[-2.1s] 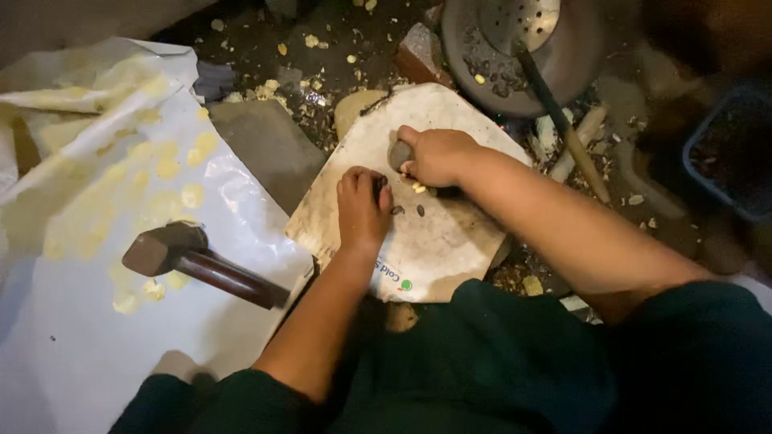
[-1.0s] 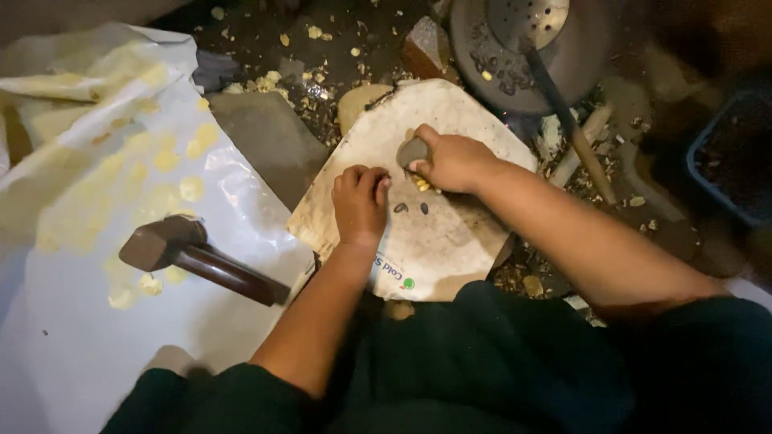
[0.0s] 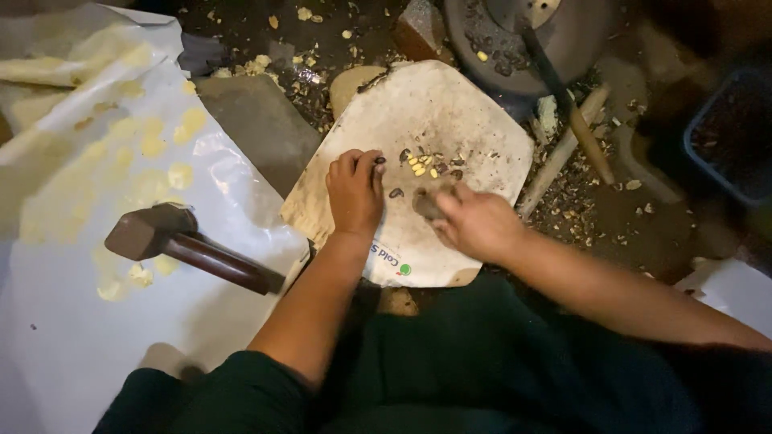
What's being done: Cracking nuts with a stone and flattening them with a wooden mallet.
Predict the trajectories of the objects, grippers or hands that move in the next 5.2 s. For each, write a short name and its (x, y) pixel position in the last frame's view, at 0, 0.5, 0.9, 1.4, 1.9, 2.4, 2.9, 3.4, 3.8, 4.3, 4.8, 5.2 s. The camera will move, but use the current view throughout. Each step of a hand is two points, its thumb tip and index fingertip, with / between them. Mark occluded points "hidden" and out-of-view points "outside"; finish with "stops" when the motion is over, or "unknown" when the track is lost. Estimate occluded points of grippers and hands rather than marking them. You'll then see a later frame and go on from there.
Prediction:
round grey stone: (429, 205) (473, 178) (470, 180) (464, 184) (484, 180) (472, 177) (481, 181) (483, 187) stops
left hand: (386, 167)/(382, 155) (423, 170)/(421, 176) (412, 199)/(394, 178) (406, 188)/(405, 178) (401, 184)/(401, 178) (396, 164)/(405, 160) (415, 173)/(411, 169) (424, 181)/(423, 187) (423, 168)/(417, 151) (384, 151)/(388, 138) (402, 169)/(415, 158) (395, 159)/(403, 147)
right hand: (438, 227)/(439, 196) (472, 192)/(481, 169) (468, 195)/(476, 167) (464, 198)/(474, 176) (482, 196)/(497, 176) (483, 193)/(473, 165) (466, 197)/(463, 173) (464, 159)/(460, 151) (434, 165)/(431, 167) (493, 91)/(491, 79) (436, 166)/(431, 155) (425, 160)/(421, 155)

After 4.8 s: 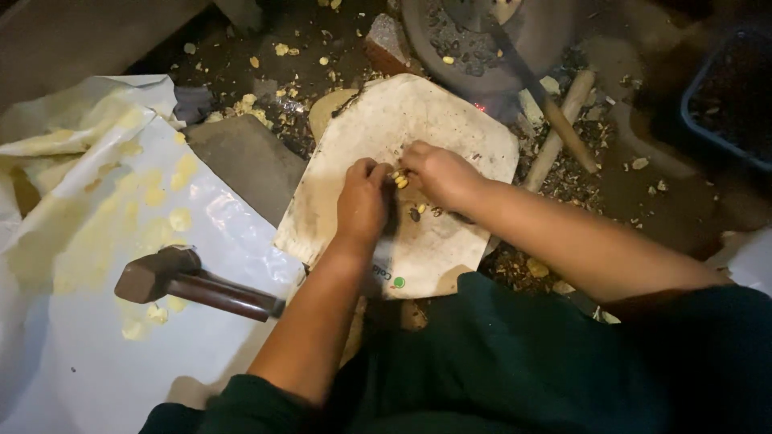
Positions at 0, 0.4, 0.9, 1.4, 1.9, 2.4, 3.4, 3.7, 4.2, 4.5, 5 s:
brown wooden mallet: (171, 280) (171, 280) (171, 280) (171, 280) (171, 280) (171, 280) (218, 233) (140, 168) (169, 187) (175, 204) (201, 216)
handful of yellow nut kernels: (399, 180) (394, 186) (388, 194) (382, 201) (377, 197) (333, 168) (148, 291) (103, 321) stops
left hand: (380, 187)/(391, 174) (369, 179)/(376, 167) (370, 187)/(378, 185) (376, 178)/(386, 181) (368, 181)/(378, 176) (328, 130)/(345, 139) (123, 273)/(106, 272) (186, 212)/(176, 207) (110, 289)/(91, 286) (99, 278)/(102, 279) (168, 227)/(142, 210)
right hand: (412, 179)/(406, 169) (401, 175)/(397, 170) (420, 187)/(413, 179) (387, 200)/(378, 176) (404, 178)/(397, 160) (422, 178)/(419, 167) (240, 251)/(261, 229) (169, 197)/(178, 159) (178, 208)/(210, 179) (197, 223)/(223, 191) (227, 236)/(255, 226)

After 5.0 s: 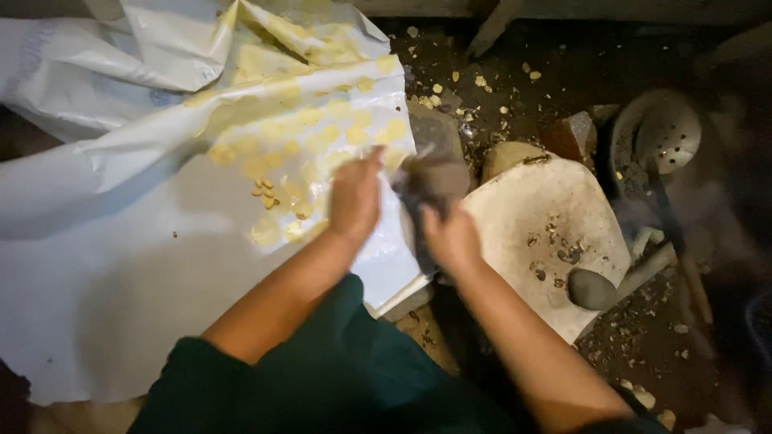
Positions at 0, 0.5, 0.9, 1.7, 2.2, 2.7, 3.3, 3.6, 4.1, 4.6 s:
brown wooden mallet: (433, 190) (433, 194) (431, 205) (416, 195) (414, 187) (434, 171) (399, 210) (405, 171) (404, 199) (454, 189)
left hand: (384, 174)/(381, 149) (295, 190)/(281, 181) (311, 181)/(313, 183) (261, 202)/(249, 190) (254, 200)/(253, 198) (370, 211)/(368, 179) (218, 205)/(224, 190) (269, 208)/(262, 195) (346, 218)/(340, 224) (347, 228)/(354, 209)
right hand: (421, 214)/(439, 221) (420, 215)/(443, 213) (421, 226)/(442, 225) (410, 215)/(426, 202) (409, 201)/(430, 193) (415, 192)/(438, 189) (392, 230)/(419, 219) (397, 198)/(421, 186) (397, 223)/(417, 211) (430, 216)/(447, 195)

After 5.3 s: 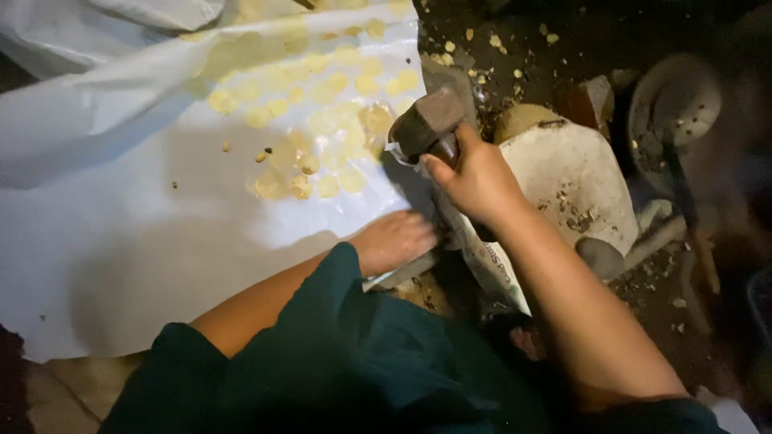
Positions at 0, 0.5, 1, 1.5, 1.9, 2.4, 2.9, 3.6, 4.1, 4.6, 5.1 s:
brown wooden mallet: (432, 133) (457, 145) (486, 138) (420, 173) (459, 132) (455, 136) (395, 162) (370, 168) (184, 97) (178, 91) (326, 99)
white plastic sheet with flattened yellow chips: (195, 190) (195, 190) (195, 190) (195, 190) (195, 190) (195, 190) (195, 190) (195, 190) (195, 190) (177, 188) (178, 189)
left hand: (421, 248)/(424, 242) (426, 236)/(417, 239) (393, 168)/(396, 140) (281, 155)/(277, 148) (266, 143)/(263, 141) (366, 176)/(366, 136) (240, 149)/(228, 139) (211, 160)/(206, 152) (221, 161)/(209, 154) (194, 181)/(180, 161) (225, 160)/(180, 128)
right hand: (425, 163)/(451, 152) (443, 173)/(469, 168) (456, 168)/(479, 166) (413, 198)/(438, 194) (433, 159)/(463, 167) (441, 174)/(458, 155) (395, 187)/(419, 178) (380, 192)/(404, 181) (234, 138)/(249, 124) (215, 124)/(243, 98) (333, 131)/(358, 117)

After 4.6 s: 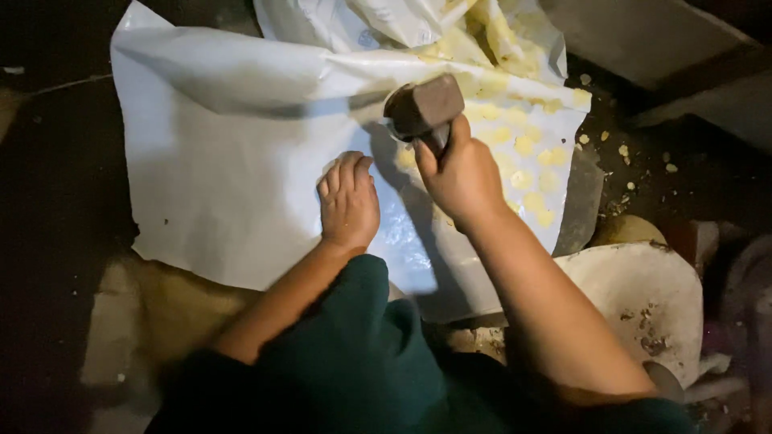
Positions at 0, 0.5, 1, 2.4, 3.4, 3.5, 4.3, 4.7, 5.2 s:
brown wooden mallet: (427, 116) (537, 175) (600, 207) (744, 309) stops
white plastic sheet with flattened yellow chips: (338, 171) (334, 171) (362, 153) (674, 275) stops
left hand: (371, 178)/(372, 158) (398, 172)/(377, 131) (457, 188)/(464, 150) (643, 387)/(671, 359) (651, 393)/(670, 362) (648, 389)/(667, 361) (643, 384)/(667, 357) (647, 384)/(670, 357) (656, 390)/(672, 357)
right hand: (420, 146)/(448, 135) (504, 194)/(523, 190) (544, 222)/(567, 218) outside outside outside outside outside outside

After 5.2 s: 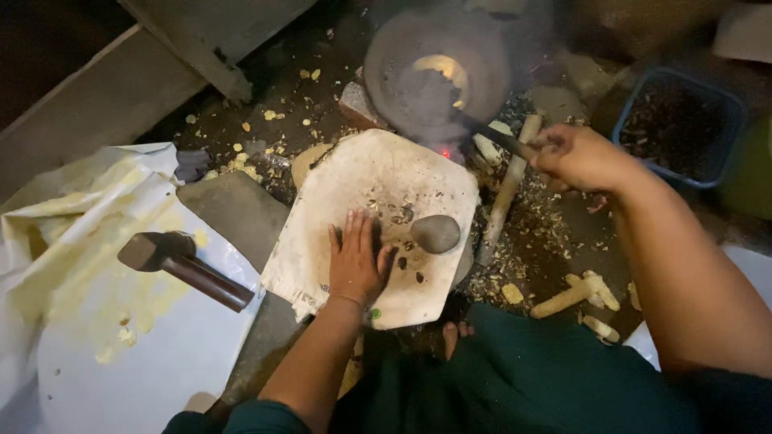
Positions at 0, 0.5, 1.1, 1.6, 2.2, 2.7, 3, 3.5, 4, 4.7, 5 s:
perforated metal ladle with wooden handle: (435, 87) (419, 80) (421, 102) (421, 97) (421, 91) (422, 83) (428, 90) (425, 87) (428, 84) (431, 77) (431, 77)
batch of dark roasted nuts: (428, 93) (412, 84) hidden hidden (423, 93) (424, 86) (432, 92) (428, 93) (430, 89) (426, 79) (425, 90)
left hand: (391, 247)/(369, 217) (394, 249)/(370, 218) (389, 246)/(370, 216) (384, 245)/(371, 219) (488, 317)/(492, 305) (468, 260)/(463, 254) (447, 262)/(440, 247) (372, 212)/(380, 222) (403, 251)/(395, 262) (362, 217)/(370, 206) (365, 218)/(370, 212)
right hand: (538, 162)/(532, 149) (526, 156)/(515, 144) (528, 154)/(522, 144) (537, 152)/(530, 135) (534, 153)/(528, 143) (544, 154)/(536, 142) (549, 154)/(542, 141) (556, 153)/(546, 144) (556, 161)/(549, 147) (427, 95)/(435, 62) (437, 104)/(427, 83)

